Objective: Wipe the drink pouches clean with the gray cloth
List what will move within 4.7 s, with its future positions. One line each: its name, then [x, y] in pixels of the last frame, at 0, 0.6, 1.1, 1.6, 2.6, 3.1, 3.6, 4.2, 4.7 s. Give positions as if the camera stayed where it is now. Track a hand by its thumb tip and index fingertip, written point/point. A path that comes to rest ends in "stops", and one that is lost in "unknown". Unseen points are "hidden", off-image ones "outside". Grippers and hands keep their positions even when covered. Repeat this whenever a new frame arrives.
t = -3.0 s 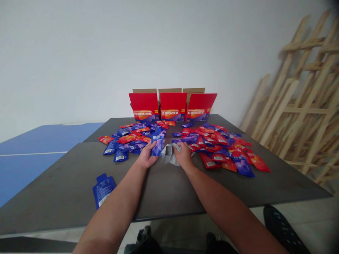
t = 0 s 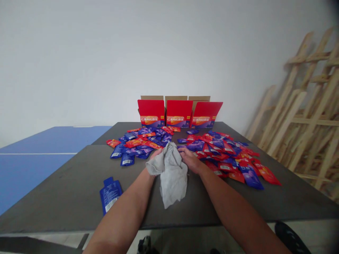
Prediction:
gray cloth: [171, 173] [185, 163] [179, 169] [175, 172] [176, 169] [175, 177] [174, 184] [179, 176] [174, 186]
blue drink pouch: [111, 195] [111, 195] [111, 195] [111, 195] [139, 178] [160, 165] [164, 159] [167, 166] [164, 159]
left hand: [163, 147]/[170, 148] [178, 156]/[176, 154] [171, 156]/[172, 155] [154, 158]/[153, 159] [150, 169]/[139, 162] [156, 154]/[163, 155] [162, 155]/[168, 158] [166, 160]/[173, 159] [163, 154]/[167, 160]
right hand: [182, 152]/[179, 153] [196, 143]/[186, 143] [183, 157]/[181, 148] [178, 162]/[172, 152] [178, 162]/[173, 152] [171, 164]/[168, 161] [168, 173]/[161, 170] [179, 159]/[177, 152] [168, 175]/[161, 171]

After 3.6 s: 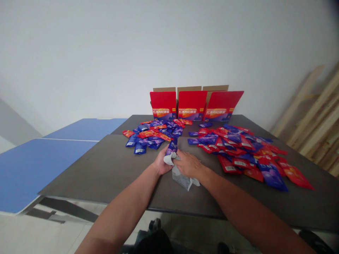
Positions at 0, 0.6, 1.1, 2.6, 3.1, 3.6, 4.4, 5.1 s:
gray cloth: [182, 175] [188, 168] [182, 176] [187, 168] [183, 171] [186, 166] [175, 175] [181, 172]
blue drink pouch: [172, 149] [175, 156] [172, 149] [178, 156] [172, 149] [176, 153] [171, 148] [181, 154]
left hand: [171, 146]/[177, 149] [175, 151]/[182, 151] [172, 145]/[176, 151] [173, 161]/[181, 147] [171, 150]/[171, 139] [174, 154]/[176, 141] [168, 143]/[176, 147] [175, 154]/[181, 157]
right hand: [176, 164]/[170, 160] [189, 152]/[187, 145] [177, 166]/[170, 162] [186, 153]/[183, 146] [181, 161]/[176, 156] [187, 155]/[181, 147] [173, 167]/[167, 161] [182, 155]/[180, 146]

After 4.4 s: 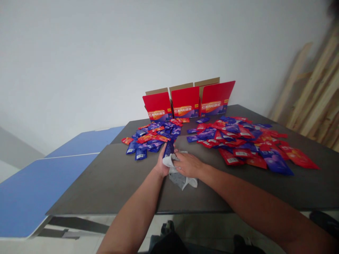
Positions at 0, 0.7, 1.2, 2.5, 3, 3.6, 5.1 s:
gray cloth: [179, 175] [184, 172] [184, 169] [182, 169] [187, 161] [186, 167] [184, 160]
blue drink pouch: [168, 150] [175, 155] [169, 151] [170, 150] [173, 154] [181, 146] hidden
left hand: [167, 144]/[175, 147] [176, 155]/[182, 157] [167, 152]/[174, 143] [172, 147]/[176, 144] [174, 149]/[177, 147] [182, 141]/[180, 141] unknown
right hand: [176, 168]/[169, 162] [183, 154]/[179, 146] [183, 157]/[178, 150] [183, 161]/[176, 157] [188, 150]/[185, 145] stops

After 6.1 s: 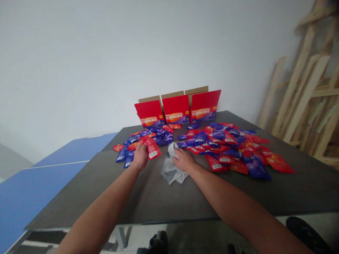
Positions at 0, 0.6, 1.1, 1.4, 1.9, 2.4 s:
gray cloth: [173, 168] [175, 170] [176, 172] [178, 169] [168, 178] [171, 177]
red drink pouch: [152, 148] [156, 158] [161, 166] [160, 165] [158, 159] [160, 167]
left hand: [146, 145]/[147, 144] [152, 150]/[163, 148] [160, 155]/[169, 154] [160, 154]/[168, 153] [155, 150]/[165, 153] [161, 152]/[171, 156]

